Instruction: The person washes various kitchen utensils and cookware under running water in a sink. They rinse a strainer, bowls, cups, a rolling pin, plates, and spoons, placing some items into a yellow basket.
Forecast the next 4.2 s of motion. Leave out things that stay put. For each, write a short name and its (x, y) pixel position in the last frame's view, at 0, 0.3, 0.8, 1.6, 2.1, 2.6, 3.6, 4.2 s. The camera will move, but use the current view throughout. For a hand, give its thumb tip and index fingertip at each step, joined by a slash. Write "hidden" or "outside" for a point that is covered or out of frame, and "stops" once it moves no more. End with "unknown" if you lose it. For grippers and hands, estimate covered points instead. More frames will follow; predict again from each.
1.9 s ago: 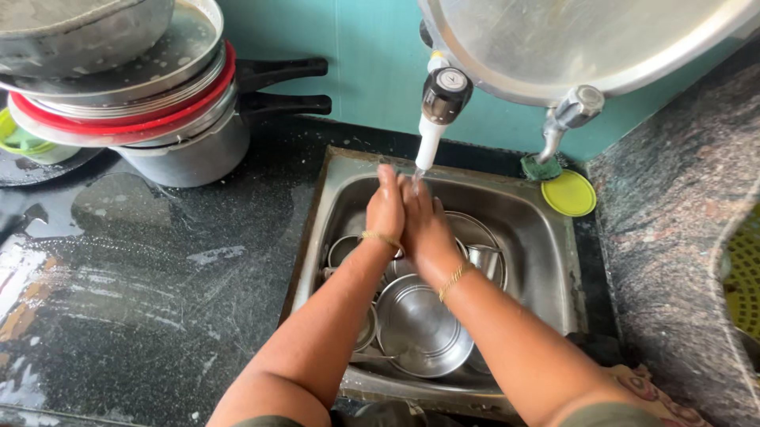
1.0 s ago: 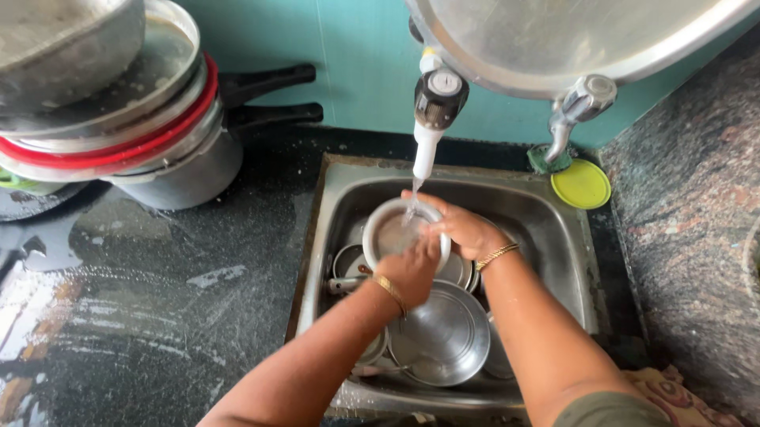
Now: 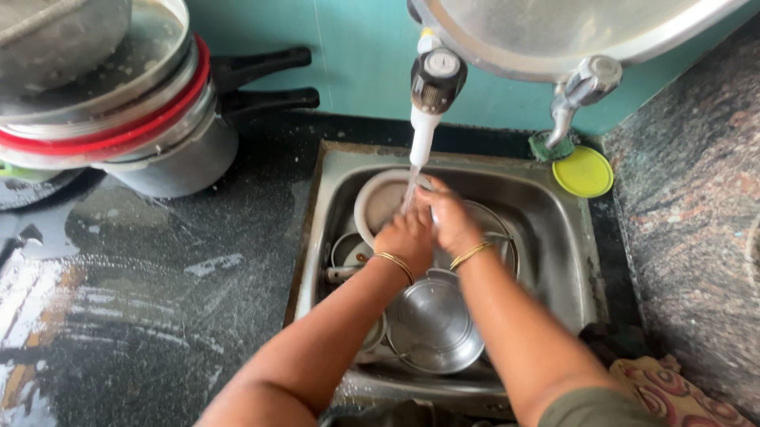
small aluminium pot: (393, 209) (401, 216) (397, 216) (390, 204) (409, 211) (424, 191) outside outside
left hand: (426, 245)/(423, 210) (426, 246)/(426, 215) (360, 178)/(370, 187) (352, 197)/(389, 192) (321, 253)/(320, 246) (307, 410)/(297, 357) outside/(402, 361) outside
right hand: (419, 188)/(412, 177) (419, 195)/(409, 181) (435, 189)/(417, 194) (371, 244)/(380, 238) (431, 250)/(416, 252) (440, 236)/(428, 221) outside outside

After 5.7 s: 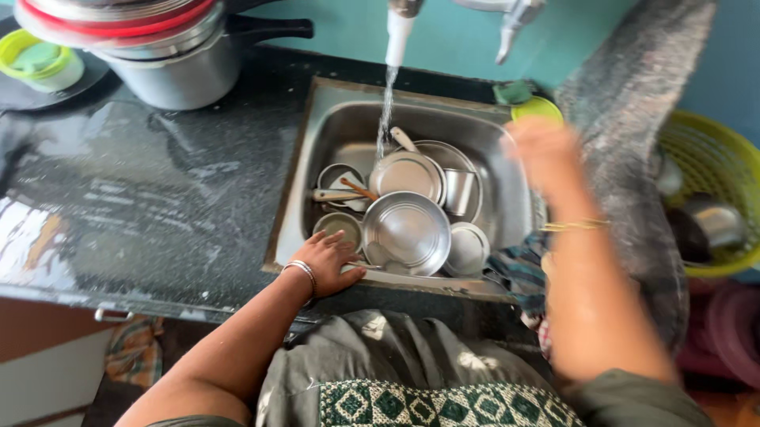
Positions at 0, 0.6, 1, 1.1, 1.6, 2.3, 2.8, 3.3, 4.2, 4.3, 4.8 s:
deep steel plate: (406, 234) (402, 165) (378, 158) (390, 135) (390, 159) (411, 116) (414, 142) (382, 105) (388, 172) (391, 171) (407, 152)
left hand: (361, 275)/(355, 259) (372, 229)/(371, 199) (402, 160)/(412, 125) (400, 136)/(389, 93) (406, 200)/(420, 171) (399, 136)/(407, 134) (368, 108)/(386, 113) (322, 92)/(343, 91) (385, 212)/(402, 193) (392, 227)/(413, 199) (405, 165)/(380, 126)
right hand: (516, 146)/(518, 140) (434, 130)/(446, 134) (430, 116)/(421, 122) (443, 113)/(437, 117) (424, 115)/(403, 130) (440, 110)/(410, 102) (387, 99)/(392, 82) (423, 110)/(440, 97) (444, 140)/(410, 153) (440, 145)/(413, 156) (461, 138)/(452, 137)

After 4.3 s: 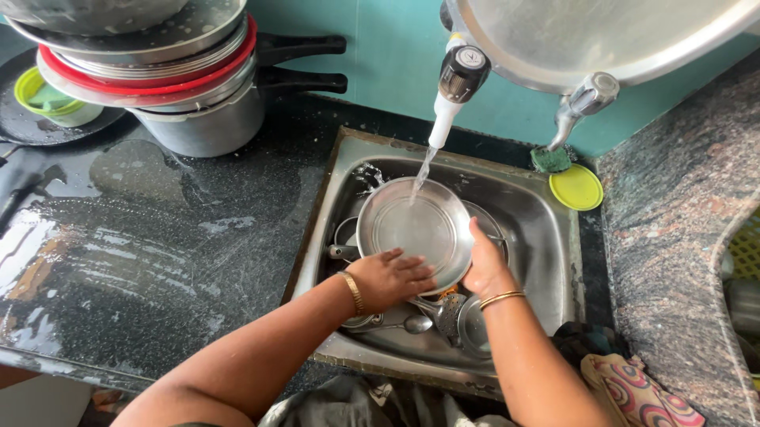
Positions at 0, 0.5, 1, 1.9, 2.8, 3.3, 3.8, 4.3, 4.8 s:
deep steel plate: (414, 235) (435, 218) (691, 211) hidden hidden hidden hidden hidden hidden
small steel bowl: (360, 318) (378, 309) (387, 304) (429, 203) (368, 155) (394, 187) (380, 161) (379, 156) (335, 111)
left hand: (414, 305)/(439, 274) (433, 237)/(409, 191) (374, 317)/(383, 298) (425, 188)/(417, 186) (406, 231)/(417, 208) (416, 243)/(427, 212) (417, 220)/(419, 202) (429, 232)/(418, 223) (380, 256)/(399, 235)
right hand: (473, 215)/(440, 221) (498, 215)/(486, 209) outside unknown

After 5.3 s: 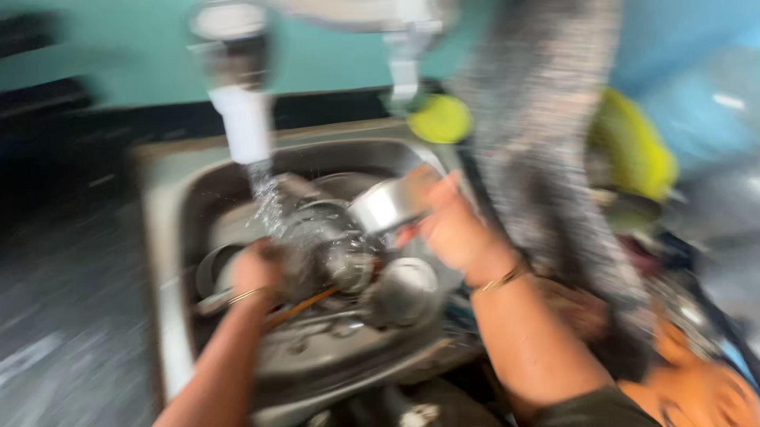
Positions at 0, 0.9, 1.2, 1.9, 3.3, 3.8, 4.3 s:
flat steel lid: (303, 247) (269, 229) (259, 233) (213, 219) (710, 184) hidden hidden
small steel cup-like bowl: (350, 263) (350, 263) (350, 263) (350, 263) (329, 243) (297, 217) (234, 216)
left hand: (284, 244)/(271, 237) (215, 210)/(247, 208) (232, 190)/(271, 184) (210, 184)/(244, 161) (318, 243)/(321, 245) (298, 216)/(294, 219) (304, 239)/(290, 212)
right hand: (447, 175)/(408, 179) (332, 226)/(326, 222) (325, 266)/(311, 214) (315, 241)/(298, 236) (724, 187)/(741, 176) (490, 184)/(491, 154) (270, 195)/(261, 186)

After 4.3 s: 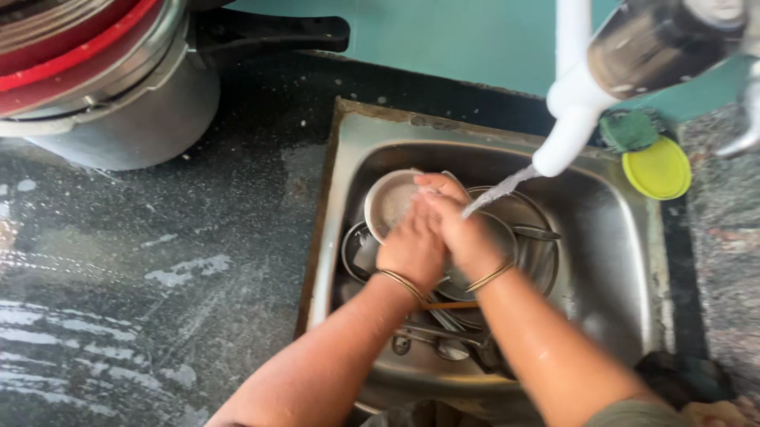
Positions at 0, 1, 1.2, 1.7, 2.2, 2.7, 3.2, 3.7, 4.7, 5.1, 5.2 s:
small steel cup-like bowl: (398, 205) (415, 219) (443, 225) (454, 230) (456, 207) (454, 220) (478, 272) (622, 377) outside outside outside
left hand: (449, 251)/(444, 216) (454, 257)/(452, 222) (463, 255)/(470, 233) (445, 211)/(448, 226) (425, 188)/(436, 179) (422, 188)/(465, 202) (435, 229)/(470, 234) (474, 294)/(476, 303) (414, 352)/(425, 324) (409, 364)/(397, 336) (404, 368)/(386, 338)
right hand: (438, 195)/(430, 181) (453, 201)/(448, 193) (464, 205)/(447, 186) (442, 241)/(474, 188) (463, 215)/(460, 217) (407, 271)/(437, 210) (480, 325)/(467, 311) (664, 376)/(657, 341) outside outside outside

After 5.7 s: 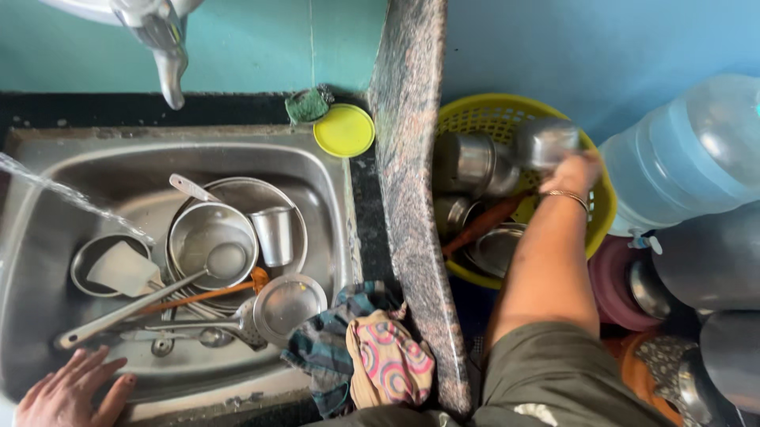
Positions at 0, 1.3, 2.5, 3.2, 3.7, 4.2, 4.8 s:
deep steel plate: (496, 249) (561, 210) (528, 220) hidden hidden hidden hidden
small steel cup-like bowl: (546, 145) (516, 156) (516, 156) hidden hidden hidden hidden
steel spatula: (123, 269) (123, 269) (123, 269) (123, 269) (123, 269) (123, 269) (170, 226)
left hand: (138, 376)/(121, 352) (135, 372)/(123, 350) (136, 368)/(120, 348) (124, 367)/(129, 350) outside (46, 205)/(6, 153) (121, 163)/(159, 173)
right hand: (567, 137)/(571, 134) (539, 223)/(554, 210) (535, 210)/(535, 191) (221, 332)/(220, 305) (190, 292)/(202, 264) (91, 183)/(101, 178) (181, 230)/(183, 219)

